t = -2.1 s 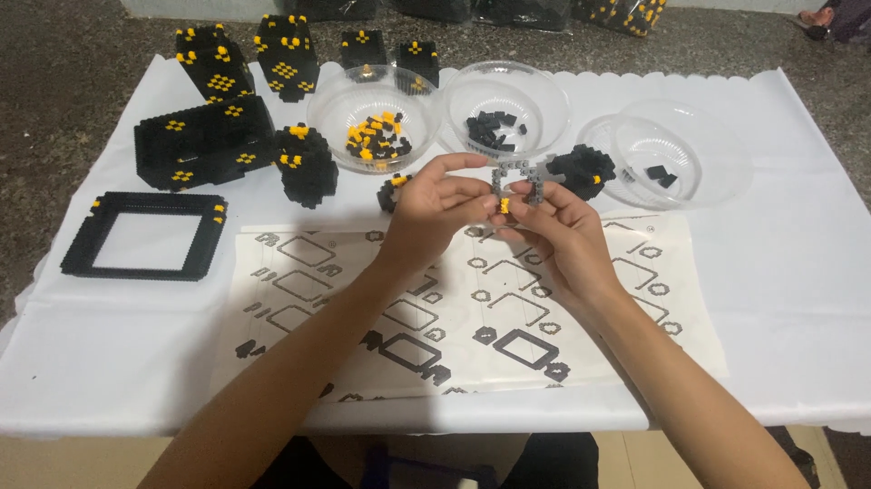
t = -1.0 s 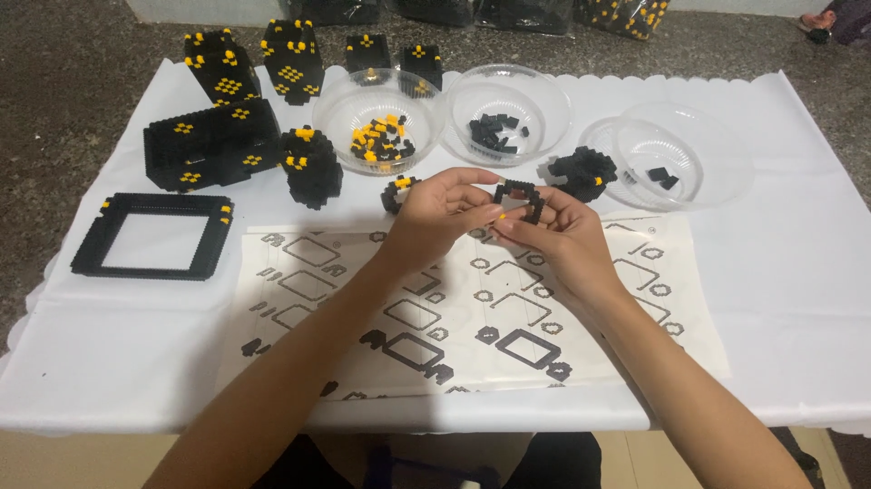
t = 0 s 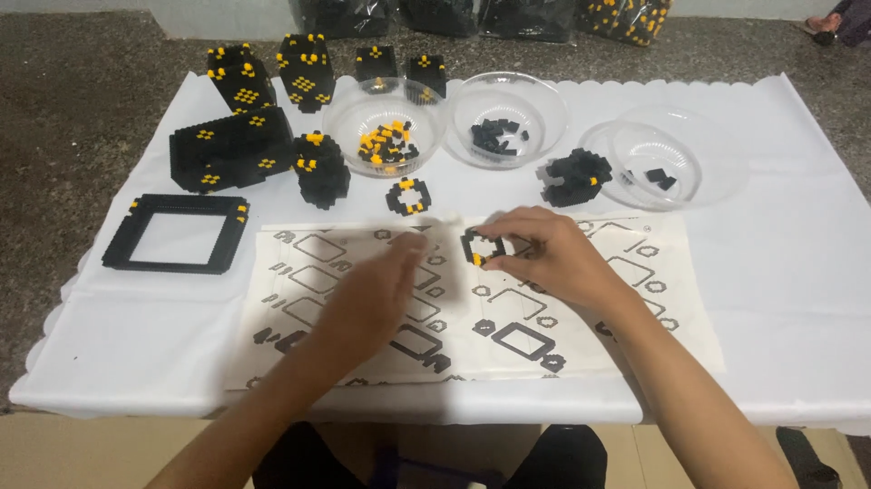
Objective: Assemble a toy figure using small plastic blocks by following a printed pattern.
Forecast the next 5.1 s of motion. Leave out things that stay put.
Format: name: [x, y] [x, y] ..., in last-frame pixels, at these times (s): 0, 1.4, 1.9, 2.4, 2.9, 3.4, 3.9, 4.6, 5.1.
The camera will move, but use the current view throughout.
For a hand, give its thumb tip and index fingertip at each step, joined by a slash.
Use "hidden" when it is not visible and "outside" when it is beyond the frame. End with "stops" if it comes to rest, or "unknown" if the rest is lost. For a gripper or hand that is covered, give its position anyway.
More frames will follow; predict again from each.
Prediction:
small black block ring with yellow bricks on one side: [483, 246] [483, 254] [482, 254] [481, 253] [473, 256] [475, 249] [477, 205] [493, 191] [493, 191]
small white plastic mallet: [423, 247] [471, 259] [471, 245] [468, 271] [407, 244] [355, 238] [254, 245] [231, 267] hidden
folded printed instruction sheet: [471, 302] [471, 302] [471, 302] [471, 302] [471, 302] [471, 302] [471, 302] [481, 299] [489, 284]
left hand: [419, 255]/[422, 248] [435, 279]/[448, 275] [436, 270]/[453, 253] [434, 285]/[447, 277] [378, 255]/[387, 242] [328, 244]/[334, 237] [224, 267]/[236, 254] [325, 366]/[319, 313] [269, 292]/[275, 283]
right hand: [488, 270]/[479, 235] [494, 271]/[480, 228] [493, 273]/[479, 231] [493, 271]/[478, 229] [485, 261]/[471, 223] [489, 261]/[473, 228] [497, 236]/[488, 204] [579, 375]/[575, 328] [821, 318]/outside

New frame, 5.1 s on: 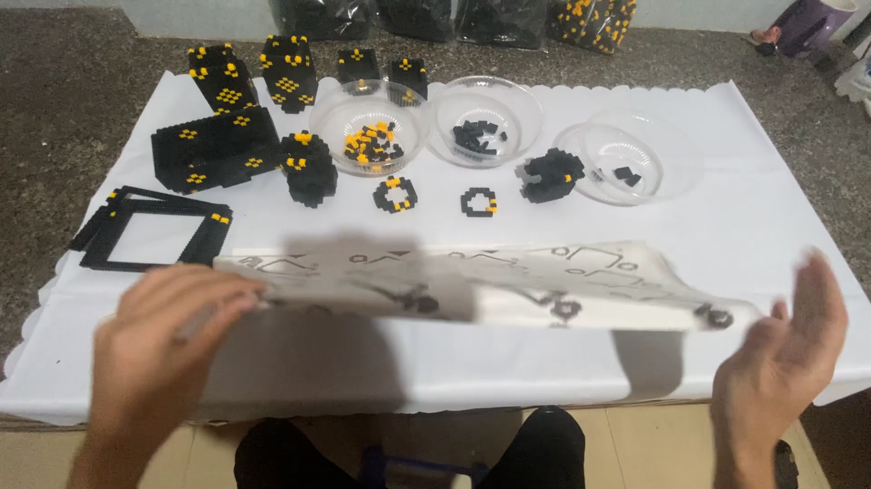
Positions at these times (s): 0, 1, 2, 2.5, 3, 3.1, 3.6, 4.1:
folded printed instruction sheet: [476, 288] [448, 325] [431, 322] [460, 351] [446, 320] [444, 321] [441, 334] [452, 290]
left hand: [253, 303]/[259, 293] [174, 241]/[126, 195] [131, 255]/[91, 198] [176, 296]/[182, 233] [169, 289]/[166, 222] [169, 285]/[166, 217] [192, 318]/[196, 263] [126, 242]/[131, 222]
right hand: [778, 311]/[821, 269] [737, 304]/[764, 272] [762, 269]/[762, 231] [722, 287]/[731, 234] [728, 265]/[742, 210] [726, 262]/[743, 201] [682, 303]/[694, 244] [742, 256]/[736, 188]

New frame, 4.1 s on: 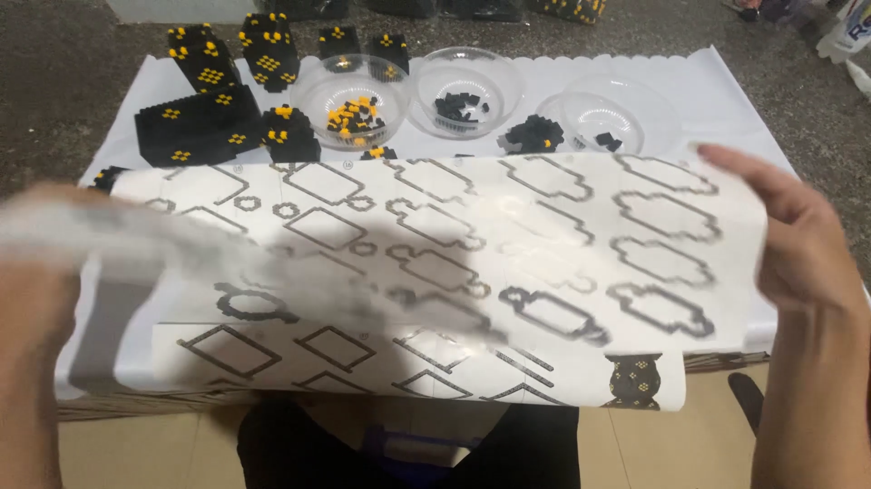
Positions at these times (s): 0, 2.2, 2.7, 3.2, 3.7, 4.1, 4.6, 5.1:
folded printed instruction sheet: [435, 272] [397, 180] [396, 234] [395, 218] [398, 224] [403, 245] [397, 213] [417, 191]
right hand: [720, 225]/[713, 157] outside [696, 124]/[659, 101] [643, 91]/[632, 47] [623, 110]/[624, 49] [619, 145]/[620, 77] [619, 51]/[611, 25] outside

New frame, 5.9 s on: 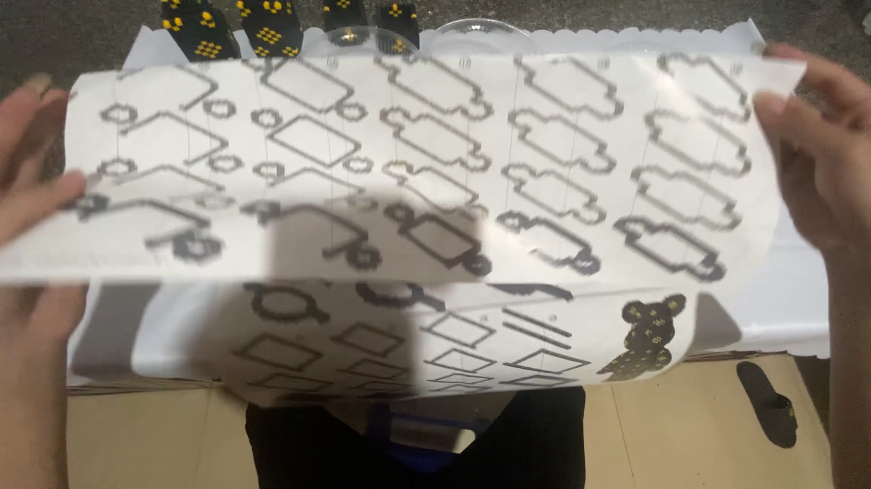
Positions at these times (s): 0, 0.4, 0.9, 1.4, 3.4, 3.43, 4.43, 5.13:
folded printed instruction sheet: [429, 224] [426, 300] [452, 328] [456, 316] [441, 302] [441, 298] [445, 339] [437, 274]
left hand: [89, 210]/[72, 179] [172, 361]/[186, 311] [75, 323]/[239, 329] [261, 342]/[227, 241] [20, 465]/[69, 423] [64, 459]/[108, 423] [293, 354]/[269, 297] [394, 363]/[395, 294]
right hand: [763, 101]/[764, 61] [740, 312]/[732, 266] [697, 354]/[681, 338] [644, 312]/[690, 275] unknown

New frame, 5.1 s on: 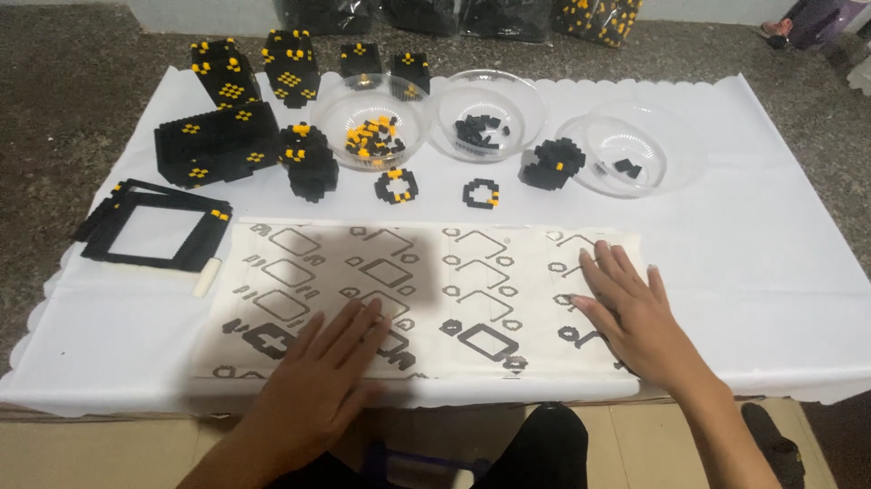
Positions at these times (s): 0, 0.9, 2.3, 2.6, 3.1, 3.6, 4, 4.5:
left hand: [381, 385]/[387, 318] [449, 232]/[457, 214] [465, 206]/[469, 181] [463, 195]/[464, 174] [464, 193]/[467, 172] [460, 190]/[466, 171] [450, 184]/[455, 166] [465, 193]/[464, 174]
right hand: [581, 306]/[581, 256] [558, 234]/[559, 218] [490, 213]/[492, 173] [494, 204]/[492, 191] [493, 204]/[486, 197] [495, 203]/[485, 199] [499, 198]/[488, 187] [501, 193]/[492, 189]

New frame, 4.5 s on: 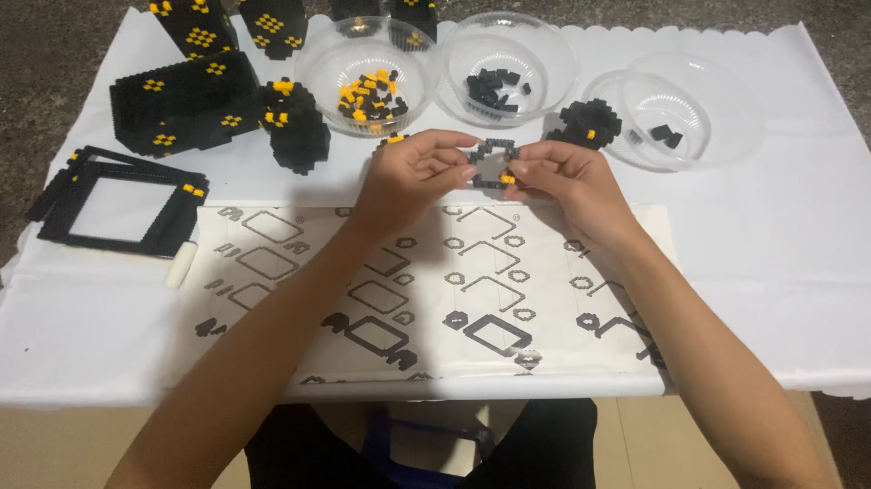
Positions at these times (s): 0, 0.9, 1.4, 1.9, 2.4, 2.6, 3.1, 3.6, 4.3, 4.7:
small black block ring with yellow bricks on one side: [493, 163] [520, 150] [523, 150] [521, 151] [518, 151] [516, 154] [512, 158] [503, 168] [491, 194] [496, 192]
small black block ring with yellow bricks on opposite sides: [391, 143] [400, 158] [401, 158] [407, 160] [406, 157] [407, 159] [411, 159] [432, 154] [477, 175] [482, 182]
left hand: [471, 170]/[471, 146] [407, 169]/[411, 142] [399, 178]/[409, 142] [405, 179]/[417, 143] [400, 177]/[416, 138] [399, 178]/[415, 140] [397, 175]/[415, 144] [426, 169]/[440, 137] [464, 197]/[486, 153] [467, 207]/[492, 155]
right hand: [516, 169]/[505, 163] [540, 147]/[528, 154] [543, 140]/[523, 157] [544, 132]/[514, 146] [546, 136]/[513, 128] [545, 140]/[513, 124] [543, 142]/[505, 132] [537, 150]/[497, 150] [516, 162]/[477, 168] [515, 167]/[476, 165]

